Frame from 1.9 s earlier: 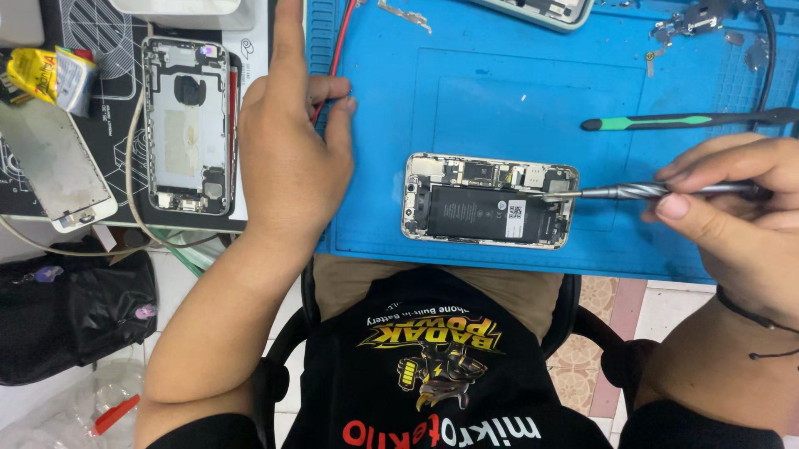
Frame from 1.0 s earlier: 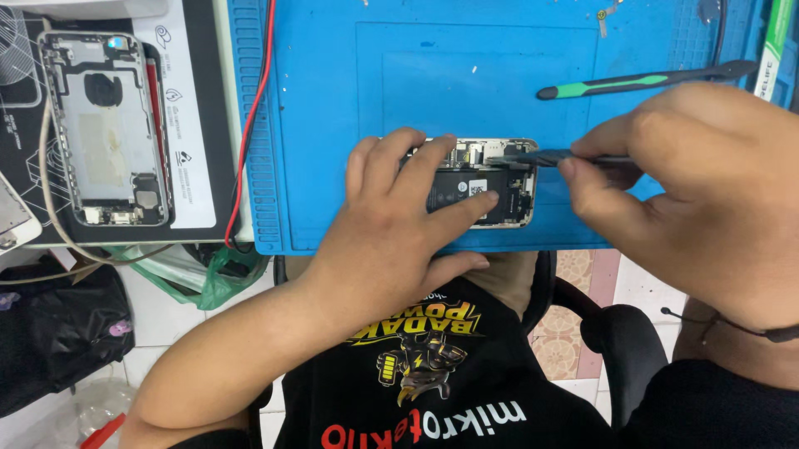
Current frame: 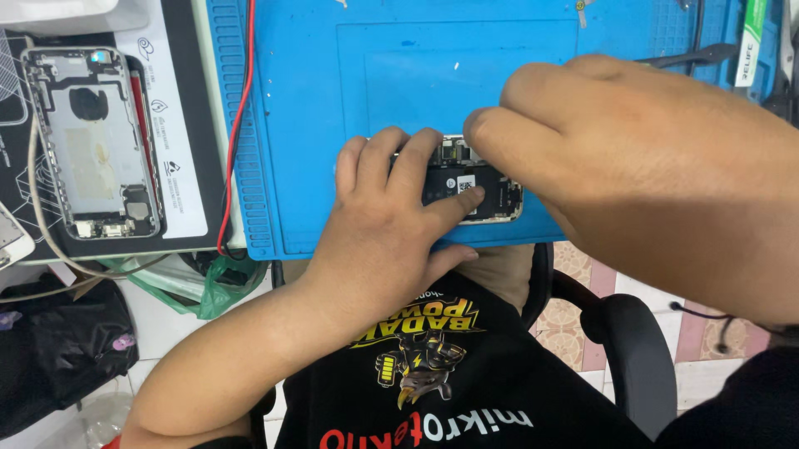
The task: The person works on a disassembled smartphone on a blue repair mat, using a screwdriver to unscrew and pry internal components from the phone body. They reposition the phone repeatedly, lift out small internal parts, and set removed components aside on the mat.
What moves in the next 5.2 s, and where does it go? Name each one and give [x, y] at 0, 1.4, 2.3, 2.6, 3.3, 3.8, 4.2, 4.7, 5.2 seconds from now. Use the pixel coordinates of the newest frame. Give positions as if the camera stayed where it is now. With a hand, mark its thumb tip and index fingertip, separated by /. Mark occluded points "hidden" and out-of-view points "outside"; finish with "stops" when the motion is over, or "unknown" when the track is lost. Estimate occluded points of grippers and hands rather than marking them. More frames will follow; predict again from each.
opened smartphone with black battery: [442, 178] [441, 178] [441, 178] [441, 178] [441, 178] [437, 178] [435, 176] [426, 174] [419, 169]
silver screwdriver with black cap: hidden [536, 171] [560, 161] [567, 161] [592, 150] [607, 182] [582, 167] [560, 145] [560, 145]
left hand: [468, 260]/[477, 199] [395, 193]/[349, 141] [257, 89]/outside [240, 102]/outside [350, 193]/[338, 157] [420, 236]/[379, 128] [419, 231]/[382, 121] [421, 232]/[378, 115] [419, 231]/[375, 112]
right hand: [539, 185]/[514, 143] [562, 187]/[580, 163] [580, 175]/[597, 162] [583, 176]/[604, 164] [627, 157]/[635, 151] [622, 201]/[640, 186] [586, 202]/[612, 183] [490, 152]/[476, 141] [516, 144]/[480, 148]

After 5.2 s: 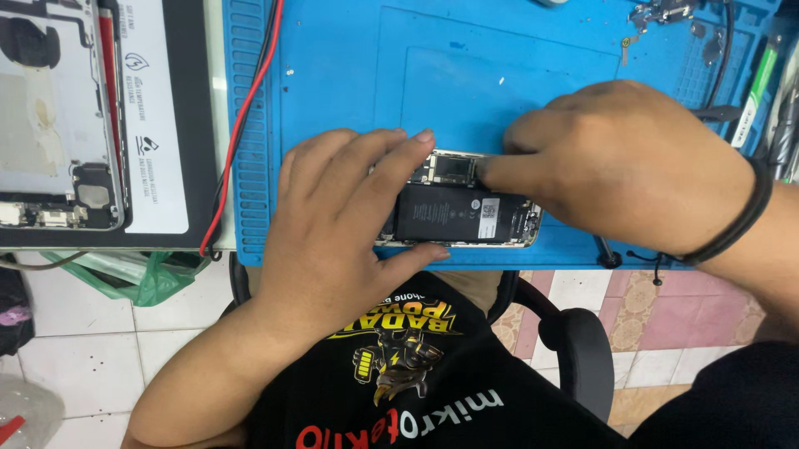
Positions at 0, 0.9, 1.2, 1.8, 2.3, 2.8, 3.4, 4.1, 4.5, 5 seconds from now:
silver screwdriver with black cap: [604, 251] [604, 251] [604, 251] [604, 251] [604, 251] [604, 251] [604, 251] [604, 251] [604, 251] [615, 226]
left hand: [437, 261]/[423, 139] [433, 259]/[421, 143] [430, 258]/[419, 146] [430, 261]/[419, 151] [430, 262]/[418, 152] [480, 258]/[485, 181] [489, 253]/[508, 183] [497, 248]/[510, 186] [484, 256]/[512, 178] [473, 256]/[507, 180]
right hand: [540, 182]/[503, 179] [582, 188]/[595, 156] [564, 200]/[575, 166] [513, 182]/[529, 166] [546, 189]/[554, 157] [572, 237]/[605, 210] [581, 225]/[612, 219] [590, 240]/[626, 226] [577, 233]/[608, 216] [616, 247]/[624, 227]

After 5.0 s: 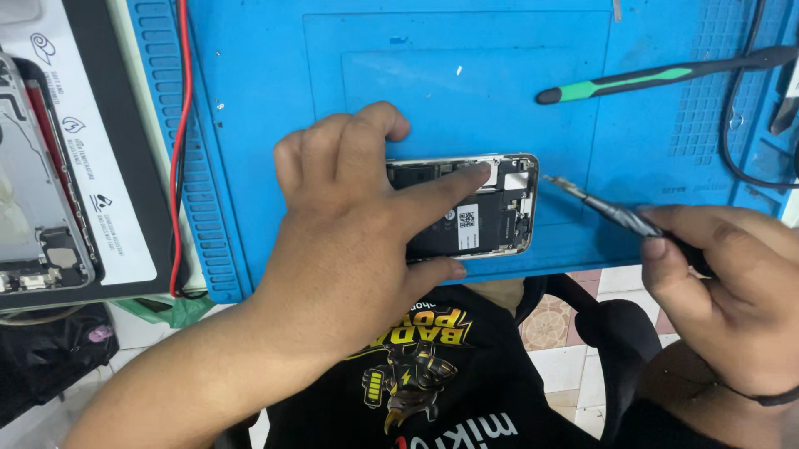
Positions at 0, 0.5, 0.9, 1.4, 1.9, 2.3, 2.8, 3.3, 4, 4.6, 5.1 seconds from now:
opened smartphone with black battery: [437, 210] [434, 212] [435, 212] [436, 209] [435, 210] [434, 210] [434, 211] [428, 219] [403, 218] [402, 220] [413, 221]
silver screwdriver with black cap: [630, 221] [582, 212] [578, 213] [564, 216] [560, 213] [564, 215] [626, 224] [603, 208] [595, 199] stops
left hand: [455, 272]/[478, 184] [457, 280]/[474, 186] [455, 280]/[467, 185] [450, 281]/[451, 186] [453, 285]/[458, 206] [455, 284]/[469, 200] [455, 284]/[464, 190] [428, 284]/[433, 184] [391, 273]/[352, 183] [396, 269]/[356, 183] [406, 271]/[370, 181]
right hand: [644, 240]/[652, 215] [605, 233]/[606, 199] [599, 225]/[609, 205] [580, 230]/[602, 226] [577, 232]/[591, 219] [552, 233]/[569, 201] [618, 236]/[638, 203] [583, 225]/[612, 207] outside outside outside

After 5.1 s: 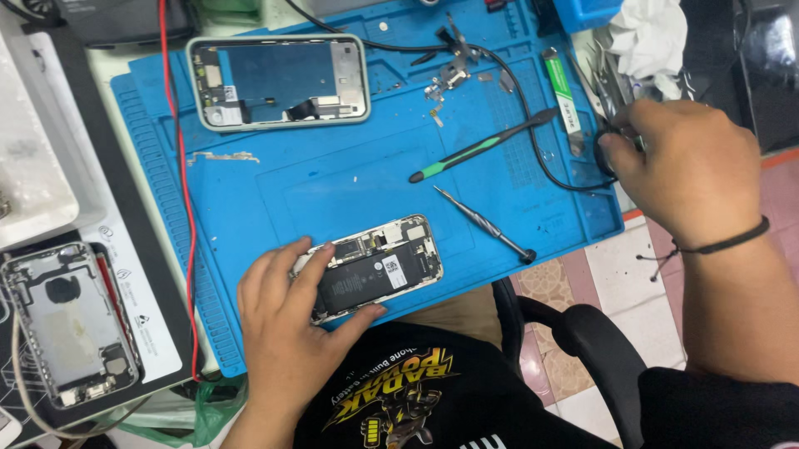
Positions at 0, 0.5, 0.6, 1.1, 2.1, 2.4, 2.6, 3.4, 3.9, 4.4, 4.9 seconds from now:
left hand: [374, 310]/[327, 249] [379, 305]/[330, 246] [379, 304]/[330, 245] [378, 300]/[333, 244] [379, 300]/[337, 250] [380, 299]/[338, 249] [381, 299]/[337, 250] [380, 298]/[339, 250] [380, 300]/[334, 243] [379, 306]/[333, 245] [385, 304]/[314, 228]
right hand: [602, 140]/[617, 125] outside outside outside outside outside outside outside outside [617, 9]/outside [600, 183]/[596, 170]

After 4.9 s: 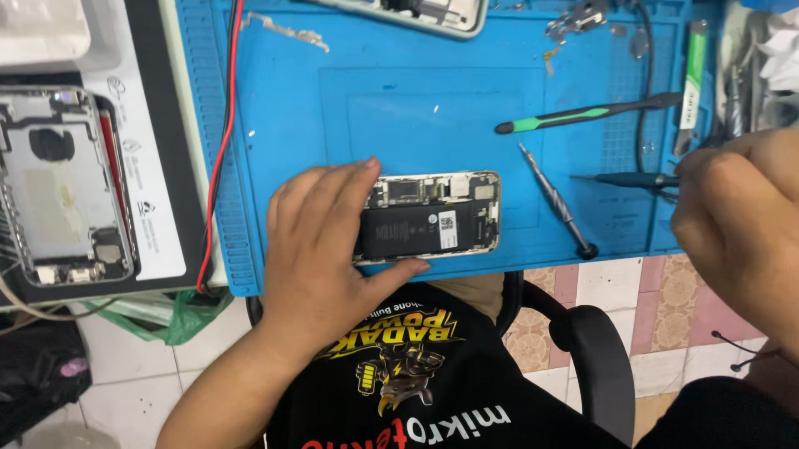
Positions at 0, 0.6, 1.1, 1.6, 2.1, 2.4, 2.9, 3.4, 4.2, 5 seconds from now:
silver screwdriver with blue cap: [655, 181] [529, 197] [525, 194] [523, 168] [487, 174] [499, 174] [494, 172] [504, 171] [557, 156] [643, 175]
left hand: [418, 266]/[370, 164] [422, 269]/[396, 192] [423, 271]/[395, 190] [425, 273]/[397, 192] [424, 272]/[395, 192] [422, 271]/[393, 192] [423, 268]/[397, 192] [424, 264]/[392, 190] [304, 176]/[255, 107] [240, 171]/[181, 106]
right hand: [686, 200]/[692, 185] [567, 216]/[555, 185] [557, 208]/[551, 177] [549, 181]/[551, 154] [525, 201]/[511, 167] [519, 207]/[491, 144] [521, 191]/[504, 146] [546, 192]/[535, 170] [569, 164]/[586, 134] [672, 195]/[671, 188]

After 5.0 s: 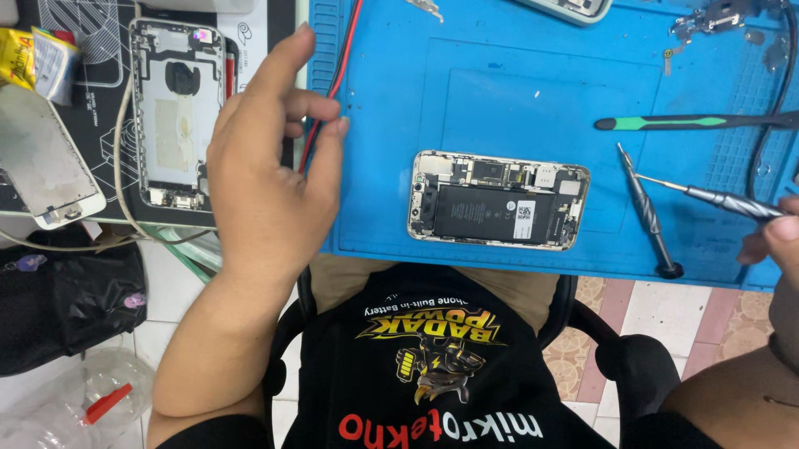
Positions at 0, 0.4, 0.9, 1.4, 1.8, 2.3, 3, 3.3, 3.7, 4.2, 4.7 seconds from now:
silver screwdriver with blue cap: [739, 206] [726, 230] [692, 228] [684, 213] hidden hidden hidden hidden hidden hidden hidden
left hand: [334, 127]/[302, 51] [459, 241]/[449, 148] [462, 258]/[456, 139] [463, 256]/[455, 143] stops
right hand: [772, 232]/[771, 225] [750, 251]/[760, 236] [701, 258]/[722, 246] [684, 234]/[711, 214] [557, 194]/[554, 173] [540, 192]/[551, 175] [542, 183]/[537, 161] [546, 184]/[535, 162] [550, 186]/[543, 164] [545, 188]/[536, 162] [548, 192]/[549, 166]

